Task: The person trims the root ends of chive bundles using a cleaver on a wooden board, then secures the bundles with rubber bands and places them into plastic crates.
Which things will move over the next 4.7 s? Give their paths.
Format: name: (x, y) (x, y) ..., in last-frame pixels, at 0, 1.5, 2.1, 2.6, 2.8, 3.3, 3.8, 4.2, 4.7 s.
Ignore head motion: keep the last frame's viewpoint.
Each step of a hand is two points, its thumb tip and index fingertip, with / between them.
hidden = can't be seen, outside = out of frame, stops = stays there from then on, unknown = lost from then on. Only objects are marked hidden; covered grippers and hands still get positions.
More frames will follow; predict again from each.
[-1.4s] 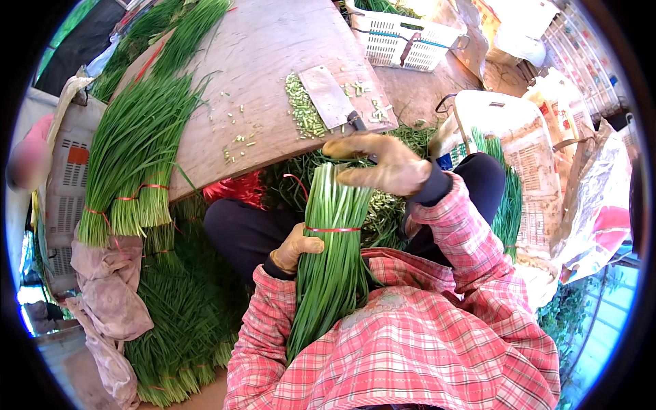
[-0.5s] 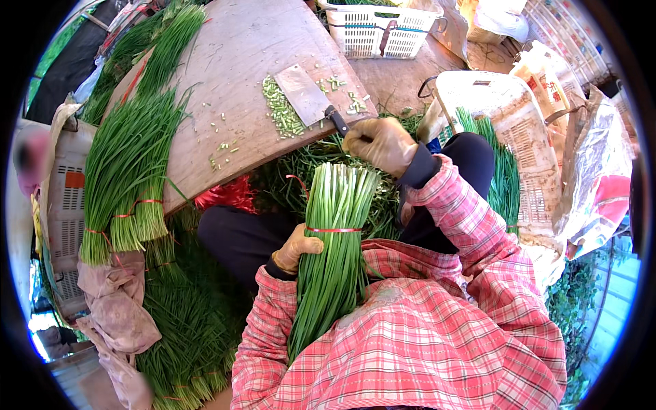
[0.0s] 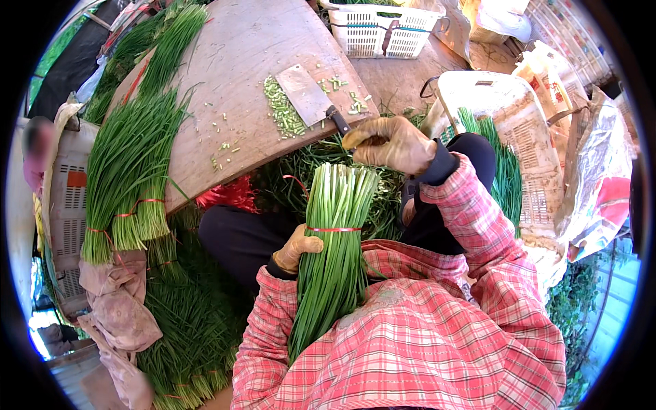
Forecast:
chive bundle with red tie: (332, 251) (143, 208) (103, 190) (163, 170) (158, 157) (160, 173) (163, 177) stops
pale pink floral cloth: (116, 313) (116, 313) (116, 313) (116, 313) (116, 313) (116, 313) (116, 313) (118, 328) (106, 319)
left hand: (321, 245)/(344, 229) (144, 222)/(134, 154) (134, 194)/(124, 183) (181, 193)/(180, 184) (184, 171)/(180, 168) (175, 201)/(182, 195) (171, 326)/(158, 334) (136, 312)/(135, 313) (54, 340)/(50, 342)
right hand: (354, 158)/(347, 148) (256, 196)/(245, 152) (130, 127)/(100, 128) (177, 179)/(184, 163) (173, 156)/(180, 143) (182, 154)/(191, 144) (289, 170)/(288, 169) (313, 189)/(310, 189) (338, 189)/(335, 191)

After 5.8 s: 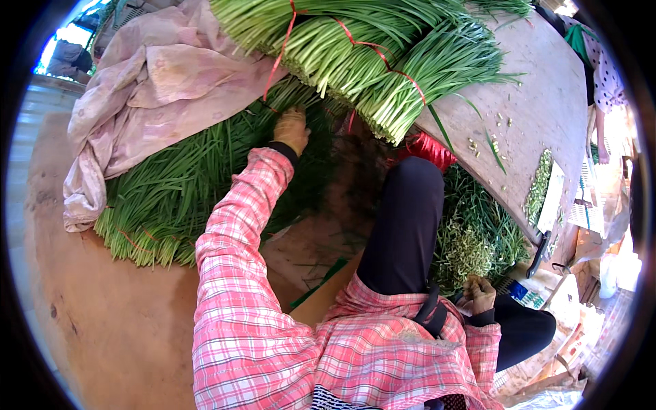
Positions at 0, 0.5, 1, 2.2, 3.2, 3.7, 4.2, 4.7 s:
steel cleaver with black handle: (550, 202) (550, 202) (550, 202) (547, 202) (554, 228) (547, 216) (529, 202) (534, 178)
chive bundle with red tie: hidden hidden hidden (502, 161) (506, 151) (484, 158) (491, 163) (496, 165)
left hand: (309, 131)/(303, 108) (338, 122)/(320, 111) (341, 124)/(334, 110) (511, 191)/(550, 121) (505, 194)/(549, 144) (504, 183)/(511, 135) (504, 190)/(510, 148) (515, 191)/(515, 153)
right hand: (473, 281)/(469, 276) (471, 296)/(466, 296) (473, 293)/(470, 293) (530, 234)/(547, 222) (531, 261)/(530, 258) (524, 261)/(528, 258) (509, 246)/(511, 245) (515, 206)/(520, 208)

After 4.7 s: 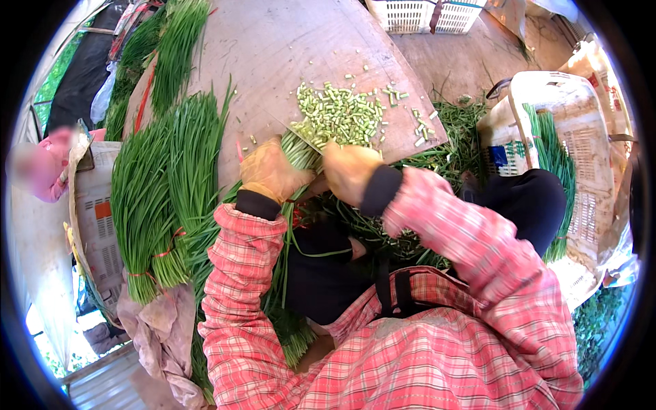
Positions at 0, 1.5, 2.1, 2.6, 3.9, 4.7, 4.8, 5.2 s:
steel cleaver with black handle: (305, 140) (355, 108) stops
chive bundle with red tie: (269, 195) (347, 276) (310, 250) (250, 210) (258, 238) (230, 250) (223, 241) (179, 212)
left hand: (311, 171)/(279, 148) (364, 349)/(357, 263) (278, 332)/(253, 237) (167, 294)/(167, 254) (183, 311)/(175, 266) (173, 310)/(177, 275) (170, 322)/(176, 285) (140, 366)/(147, 308)
right hand: (329, 175)/(334, 170) (425, 146)/(410, 136) (364, 300)/(346, 258) (434, 215)/(428, 214) (371, 308)/(369, 301) (346, 251)/(343, 245) (371, 235)/(371, 226) (426, 359)/(479, 261)

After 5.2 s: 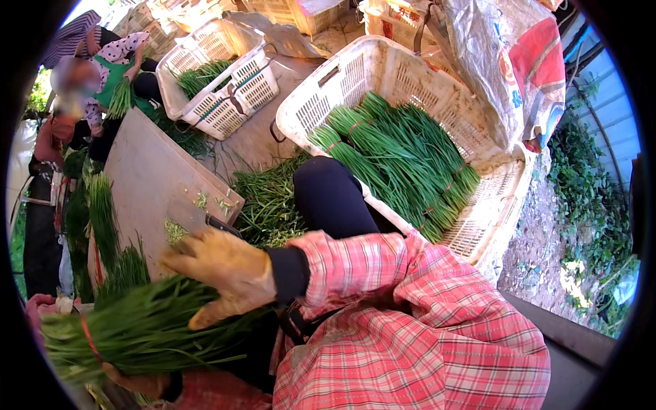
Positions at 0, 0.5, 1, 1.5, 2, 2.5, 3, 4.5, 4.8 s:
chive bundle with red tie: (149, 330) (412, 61) (399, 85) (376, 114) (362, 133) stops
left hand: (109, 365)/(106, 327) (357, 64)/(359, 20) (284, 183)/(274, 161) (272, 264)/(259, 245) (235, 351)/(227, 347) (226, 333)/(219, 329) (233, 331)/(224, 329) outside outside
right hand: (204, 324)/(168, 257) (445, 78)/(436, 33) (403, 132)/(411, 110) (404, 141)/(407, 123) (429, 154)/(430, 143) (282, 147)/(279, 149) (279, 190)/(270, 175) (302, 139)/(305, 140) (296, 152)/(303, 151)

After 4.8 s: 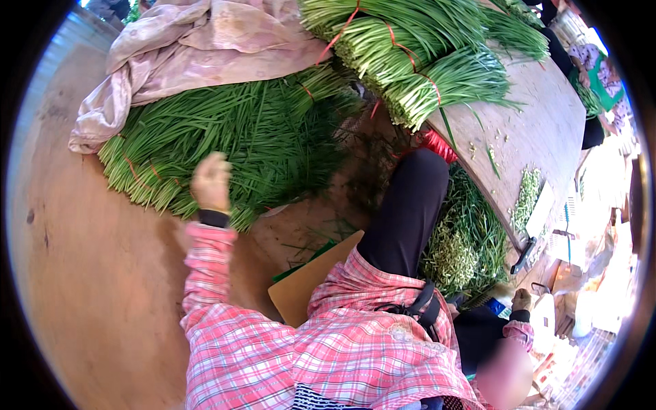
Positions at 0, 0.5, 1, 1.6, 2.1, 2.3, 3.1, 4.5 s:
steel cleaver with black handle: (539, 213) (539, 213) (539, 213) (539, 213) (539, 213) (539, 213) (548, 240) (516, 169)
chive bundle with red tie: hidden hidden (150, 137) (152, 139) (143, 138) (93, 115) (493, 157) (472, 137)
left hand: (223, 165)/(222, 155) (316, 178)/(311, 164) (119, 141)/(134, 150) (115, 120)/(126, 122) (80, 153)/(85, 154) (80, 104)/(50, 80) (497, 188)/(530, 143) (483, 180)/(503, 157)
right hand: (518, 290)/(515, 295) (500, 299)/(496, 305) (491, 291)/(490, 289) (485, 287)/(482, 291) (526, 275)/(529, 272) (513, 249)/(532, 248) (519, 267)/(526, 263) (502, 201)/(497, 200)

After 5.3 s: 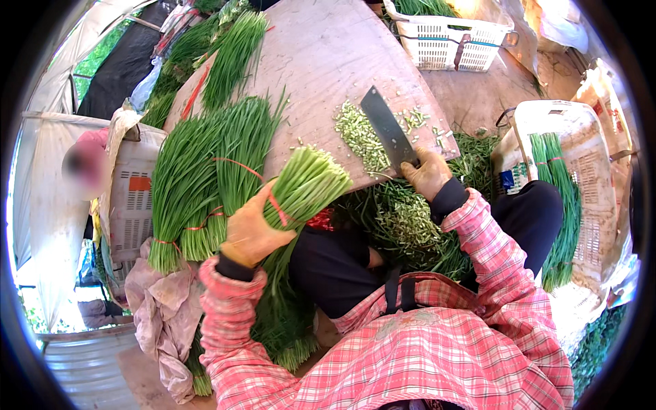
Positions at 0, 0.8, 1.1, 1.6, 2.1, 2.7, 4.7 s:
steel cleaver with black handle: (387, 129) (327, 149) (378, 129) stops
chive bundle with red tie: (282, 225) (290, 223) (284, 241) (308, 265) (316, 260) (163, 187) (240, 161)
left hand: (291, 230)/(274, 182) (303, 221)/(293, 186) (307, 243)/(274, 207) (326, 261)/(295, 235) (331, 271)/(318, 247) (135, 244)/(133, 241) (205, 381)/(207, 375)
right hand: (403, 166)/(408, 159) (358, 179)/(361, 178) (397, 148)/(408, 137) (396, 177)/(388, 165) (392, 200)/(384, 201) (421, 216)/(418, 210) (443, 215)/(442, 217)

